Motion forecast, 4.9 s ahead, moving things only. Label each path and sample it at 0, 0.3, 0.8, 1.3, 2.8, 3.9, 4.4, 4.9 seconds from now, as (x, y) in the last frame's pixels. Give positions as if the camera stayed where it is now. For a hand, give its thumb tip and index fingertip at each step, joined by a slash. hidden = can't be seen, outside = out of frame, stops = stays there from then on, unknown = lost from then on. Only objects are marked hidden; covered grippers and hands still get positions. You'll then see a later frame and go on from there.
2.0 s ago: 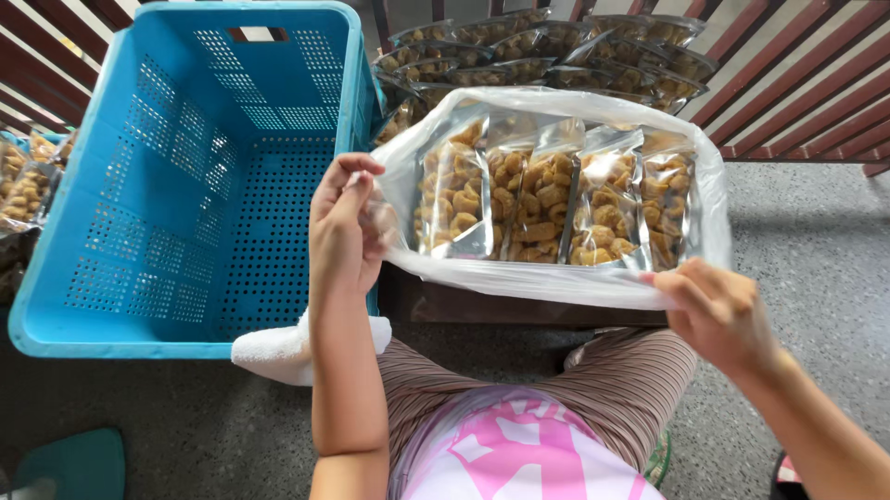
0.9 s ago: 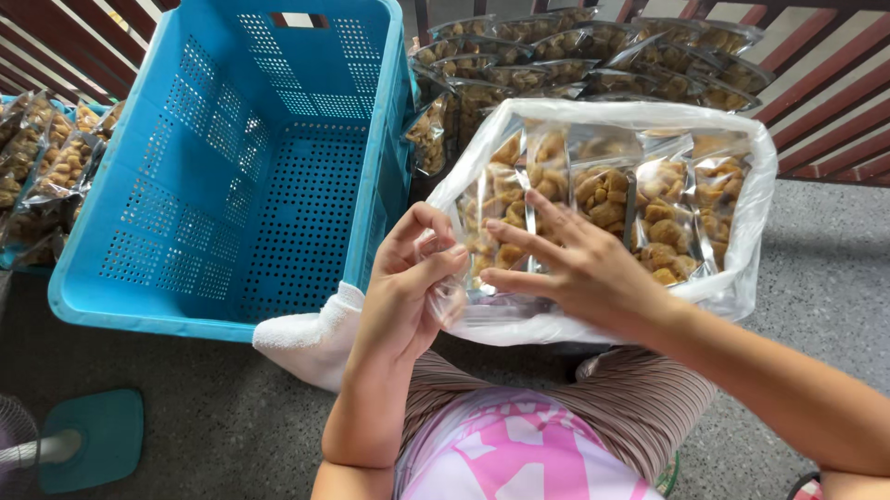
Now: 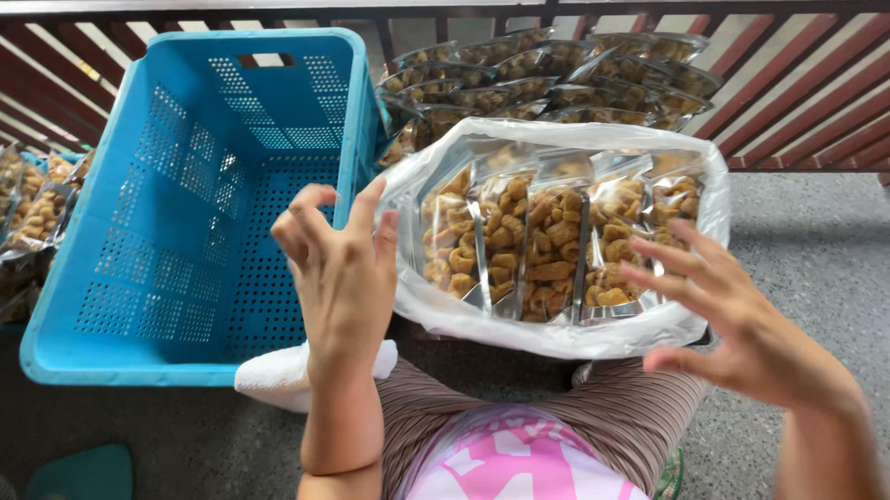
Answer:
white plastic bag: (553, 236) (546, 226) (582, 197) (568, 182) (573, 200) (585, 196) (571, 208) (570, 207)
left hand: (393, 223)/(381, 192) (595, 234)/(626, 194) (614, 237)/(651, 202) (623, 236)/(660, 217) (550, 133)/(568, 113) (562, 187)/(610, 186) (567, 324)/(607, 306) (442, 236)/(382, 177)
right hand: (633, 338)/(616, 273) (674, 351)/(661, 340) (731, 212)/(728, 205) (697, 110)/(706, 104) (529, 312)/(541, 280) (584, 312)/(580, 295) (694, 158)/(666, 178) (763, 172)/(770, 146)

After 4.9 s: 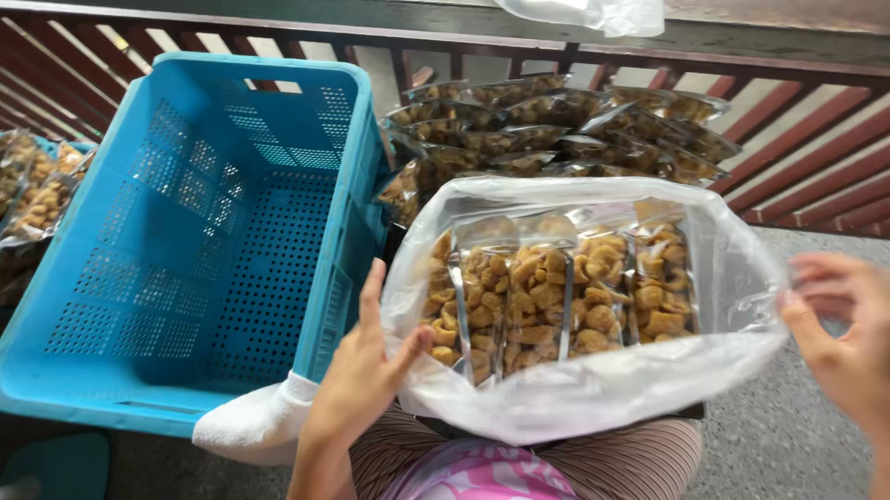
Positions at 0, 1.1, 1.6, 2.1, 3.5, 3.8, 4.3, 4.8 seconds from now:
white plastic bag: (577, 306) (539, 319) (559, 311) (577, 312) (568, 348) (552, 303) stops
clear and silver snack pouch: (403, 192) (403, 192) (403, 192) (392, 176) (521, 320) (473, 296) stops
clear and silver snack pouch: hidden hidden hidden (461, 166) (461, 166) (461, 166) (485, 196) (509, 177)
left hand: (434, 326)/(378, 253) (387, 381)/(379, 355) (462, 237)/(464, 214) (408, 169)/(403, 169) (513, 461)/(507, 434) (535, 367)/(531, 301) (513, 346)/(528, 315) (511, 355)/(520, 311)
right hand: (795, 294)/(805, 264) (469, 398)/(448, 404) (572, 207)/(568, 162) (616, 227)/(628, 224) (521, 246)/(550, 231) (523, 182)/(534, 167) (507, 192)/(501, 155) (529, 139)/(503, 120)

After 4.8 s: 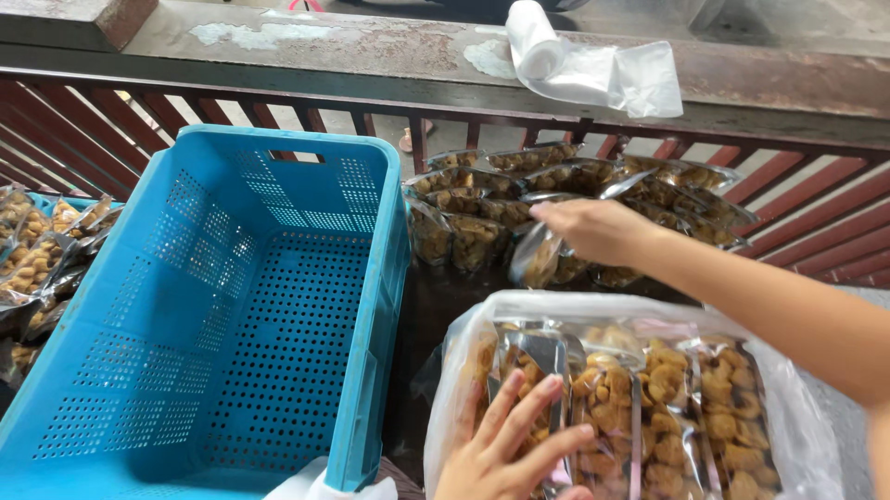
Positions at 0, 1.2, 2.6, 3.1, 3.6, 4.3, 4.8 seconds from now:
clear and silver snack pouch: (540, 256) (619, 429) (584, 403) stops
clear and silver snack pouch: hidden hidden (702, 210) (667, 399) (634, 409) stops
clear and silver snack pouch: hidden hidden hidden (714, 242) (714, 242) outside (764, 450)
left hand: (576, 481)/(584, 432) (616, 452)/(635, 386) (627, 438)/(652, 371) (659, 469)/(659, 384) (710, 464)/(732, 357) (699, 478)/(716, 371) (686, 488)/(691, 378)
right hand: (561, 221)/(534, 202) outside/(657, 459) (835, 225)/(827, 221) outside/(768, 471) (741, 294)/(738, 243) outside outside

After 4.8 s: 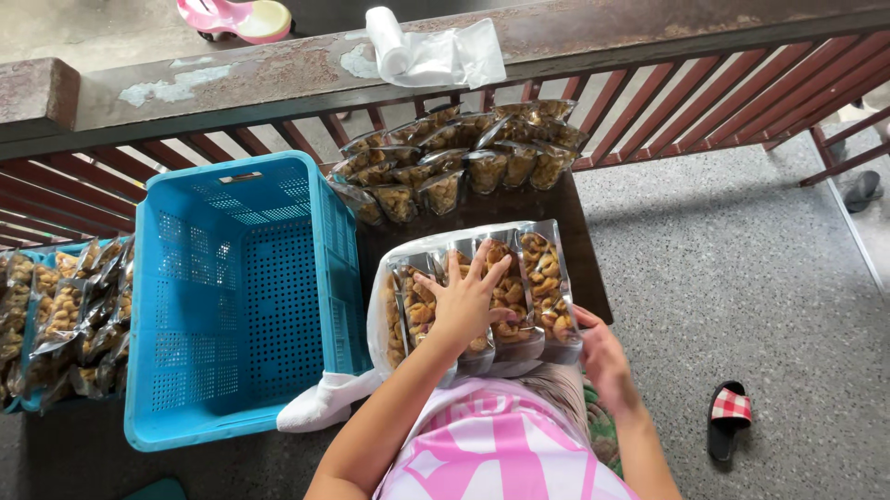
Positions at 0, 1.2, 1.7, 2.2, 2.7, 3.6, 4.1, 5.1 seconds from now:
white plastic bag: (470, 306) (475, 296) (488, 301) (493, 298) (493, 298) (498, 303) (473, 302) (467, 295)
clear and silver snack pouch: (548, 285) (525, 290) stops
clear and silver snack pouch: (357, 203) (357, 203) (357, 203) (345, 193) (352, 193) (390, 322) (348, 336) (313, 329)
left hand: (513, 317)/(507, 258) (533, 318)/(548, 270) (531, 336)/(548, 288) (367, 194)/(370, 215) (365, 187)/(366, 189) (389, 310)/(369, 299) (345, 273)/(350, 280) (502, 331)/(502, 277)
right hand: (587, 331)/(575, 311) (566, 264)/(565, 261) (618, 294)/(595, 296) (677, 307)/(640, 313) (664, 295)/(652, 294) (399, 329)/(441, 274) (355, 325)/(372, 259) (563, 261)/(561, 256)

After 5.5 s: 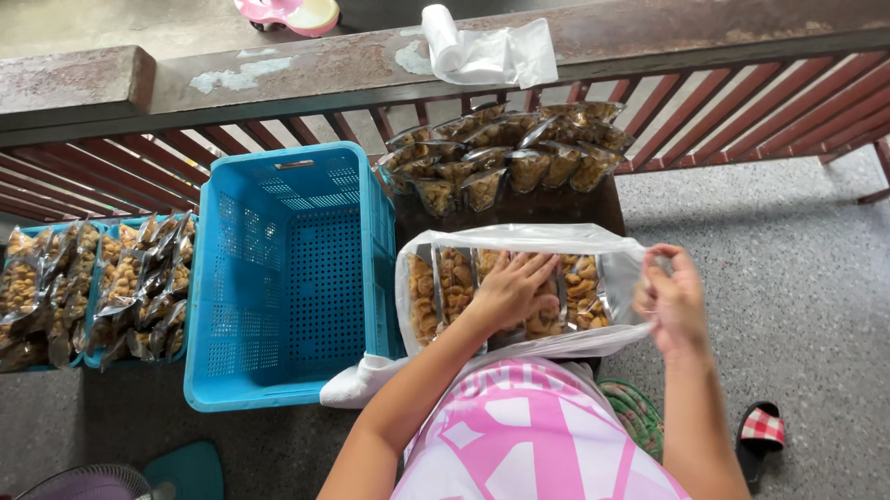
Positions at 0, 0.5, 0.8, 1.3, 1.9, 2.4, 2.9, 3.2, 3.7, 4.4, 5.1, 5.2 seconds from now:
white plastic bag: (517, 294) (518, 287) (504, 296) (496, 308) (496, 308) (518, 287) (522, 287) (511, 287) stops
left hand: (560, 301)/(556, 255) (407, 306)/(398, 303) (324, 321)/(296, 328) (428, 340)/(400, 281) (270, 366)/(258, 277) (423, 287)/(427, 261) (552, 353)/(550, 250) (535, 290)/(534, 273) (544, 288)/(550, 270) (434, 312)/(394, 214) (420, 263)/(434, 270) (302, 314)/(310, 312)
right hand: (647, 260)/(652, 253) (658, 260)/(671, 243) (713, 232)/(720, 226) (609, 292)/(607, 251) (820, 281)/(843, 222) (607, 249)/(596, 263) (603, 337)/(633, 245) (594, 264)/(583, 272) (556, 268)/(561, 224) (592, 246)/(588, 260) (598, 242)/(596, 253) (602, 247)/(598, 255)

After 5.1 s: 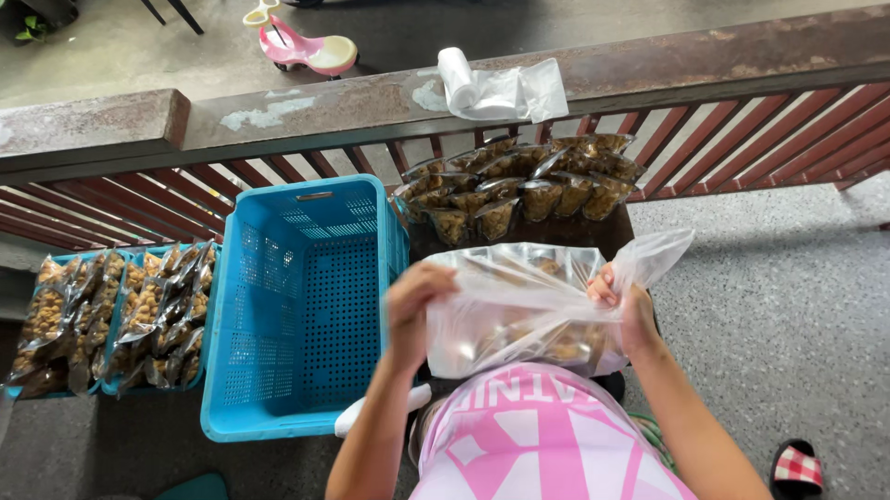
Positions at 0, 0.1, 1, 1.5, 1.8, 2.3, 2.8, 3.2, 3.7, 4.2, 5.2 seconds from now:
left hand: (438, 287)/(451, 294) (326, 332)/(334, 331) (374, 361)/(396, 276) (496, 289)/(503, 269) (505, 303)/(518, 290) (508, 310)/(524, 287) (467, 307)/(486, 288) (497, 349)/(479, 267) (488, 273)/(505, 274) (523, 295)/(533, 298) (517, 263)/(536, 265)
right hand: (611, 272)/(609, 283) (614, 276)/(611, 285) (591, 279)/(580, 277) (583, 284)/(578, 275) (716, 267)/(701, 276) (556, 290)/(555, 285) (559, 291)/(562, 260) (557, 282)/(557, 259) (546, 287)/(553, 258) (546, 280)/(556, 275) (518, 309)/(536, 284)

